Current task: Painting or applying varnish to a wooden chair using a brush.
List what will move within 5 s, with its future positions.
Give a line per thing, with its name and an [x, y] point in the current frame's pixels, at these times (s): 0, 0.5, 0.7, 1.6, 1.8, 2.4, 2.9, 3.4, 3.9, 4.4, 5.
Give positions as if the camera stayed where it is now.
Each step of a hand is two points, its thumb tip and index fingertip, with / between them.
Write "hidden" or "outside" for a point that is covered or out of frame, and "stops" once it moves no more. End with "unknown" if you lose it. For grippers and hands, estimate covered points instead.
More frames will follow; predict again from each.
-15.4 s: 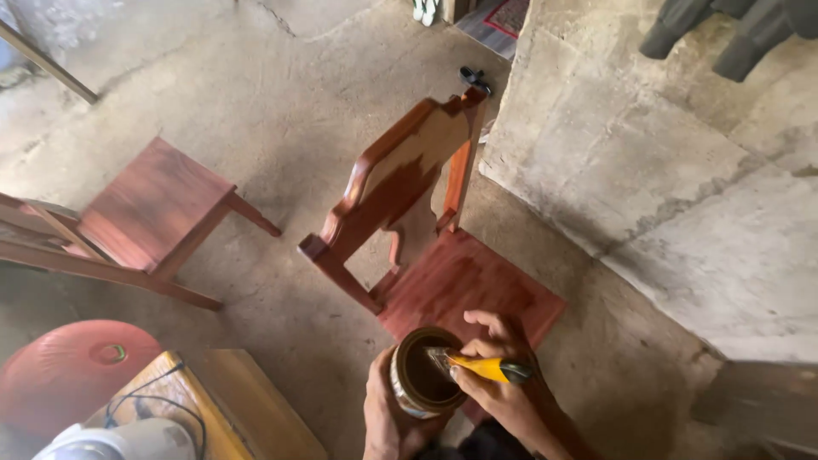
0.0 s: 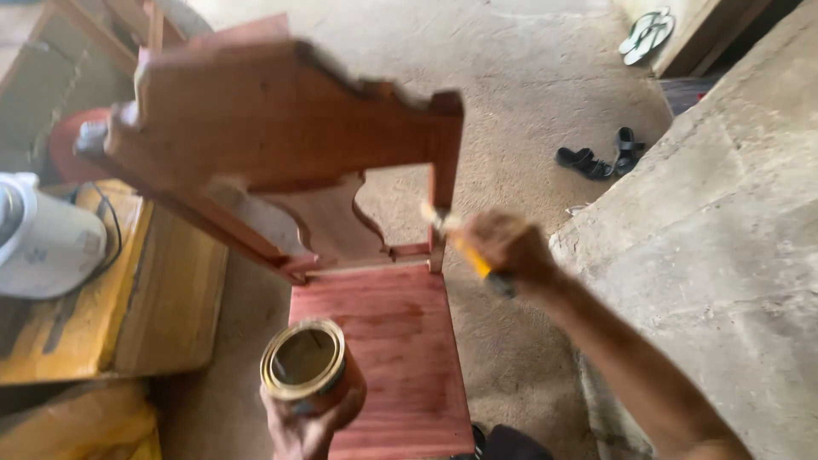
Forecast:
paintbrush with yellow handle: [468, 248] [462, 297] [465, 306] [475, 291] [460, 297] [477, 267] [471, 284] [472, 279] [399, 292] [441, 291] [460, 292]
open varnish can: hidden [322, 335] [328, 326] [324, 320] [324, 320] [324, 314] [324, 316] [297, 310] [301, 312] stops
right hand: [457, 242]/[460, 237] [459, 291]/[461, 287] [459, 300]/[462, 300] [469, 280]/[474, 283] [459, 289]/[461, 284] [465, 263]/[475, 264] [460, 286]/[464, 281] [463, 278]/[467, 283] [394, 284]/[401, 287] [435, 281]/[439, 288] [453, 282]/[459, 289]

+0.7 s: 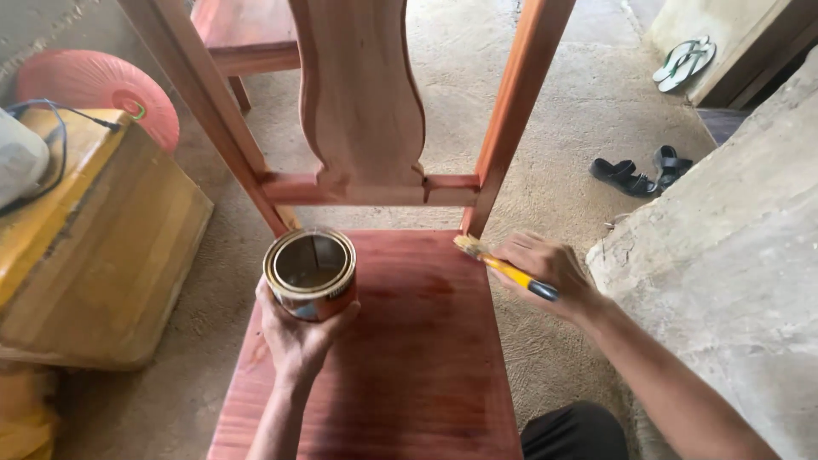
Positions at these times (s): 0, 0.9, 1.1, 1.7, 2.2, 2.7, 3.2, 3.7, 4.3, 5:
paintbrush with yellow handle: [504, 267] [525, 234] [493, 263] [536, 186] [520, 224] [519, 222] [415, 240] [473, 241] [503, 239] [498, 231]
open varnish can: [312, 275] [307, 267] [307, 269] [307, 261] [307, 262] [267, 254] [273, 257] [280, 255] stops
left hand: [354, 306]/[281, 263] [347, 297]/[275, 256] [348, 297]/[276, 256] [348, 293]/[279, 251] [348, 294]/[274, 250] [318, 281]/[234, 258] [320, 281]/[233, 255] [325, 283]/[243, 252] stops
right hand: [495, 260]/[499, 259] [516, 220]/[525, 221] [491, 252]/[494, 244] [518, 181]/[533, 182] [504, 226]/[508, 221] [505, 221]/[509, 230] [409, 227]/[419, 233] [466, 227]/[472, 235] [492, 226]/[501, 234] [486, 222]/[493, 229]

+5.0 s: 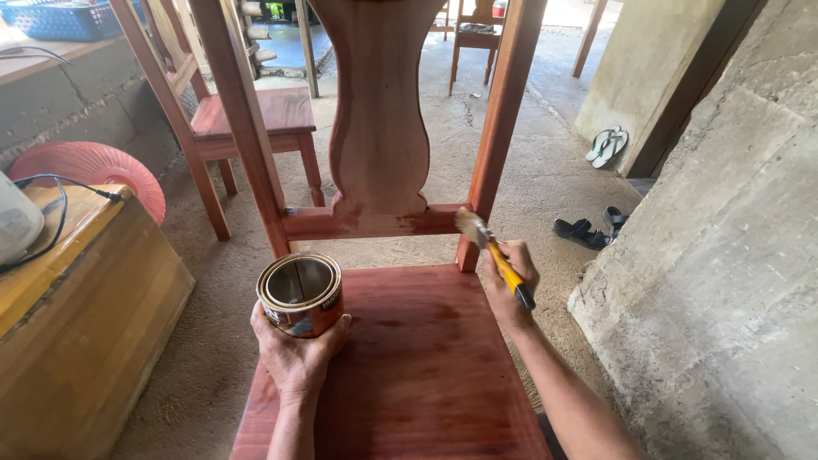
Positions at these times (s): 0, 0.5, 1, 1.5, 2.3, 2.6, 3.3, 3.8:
paintbrush with yellow handle: [496, 257] [450, 263] [468, 185] [451, 178] [466, 187] [476, 230] [487, 278] [497, 281]
open varnish can: [302, 295] [302, 294] [297, 293] [310, 294] [300, 294] [296, 294] [282, 295] [285, 295]
left hand: [346, 318]/[265, 291] [349, 318]/[267, 290] [340, 317]/[258, 292] [343, 321]/[265, 291] [337, 318]/[255, 293] [334, 318]/[250, 295] [325, 318]/[235, 297] [329, 316]/[243, 295]
right hand: [484, 249]/[492, 255] [443, 256]/[450, 261] [452, 187]/[462, 188] [438, 181]/[449, 182] [452, 193]/[464, 194] [464, 233]/[475, 241] [477, 277]/[481, 273] [491, 284]/[494, 279]

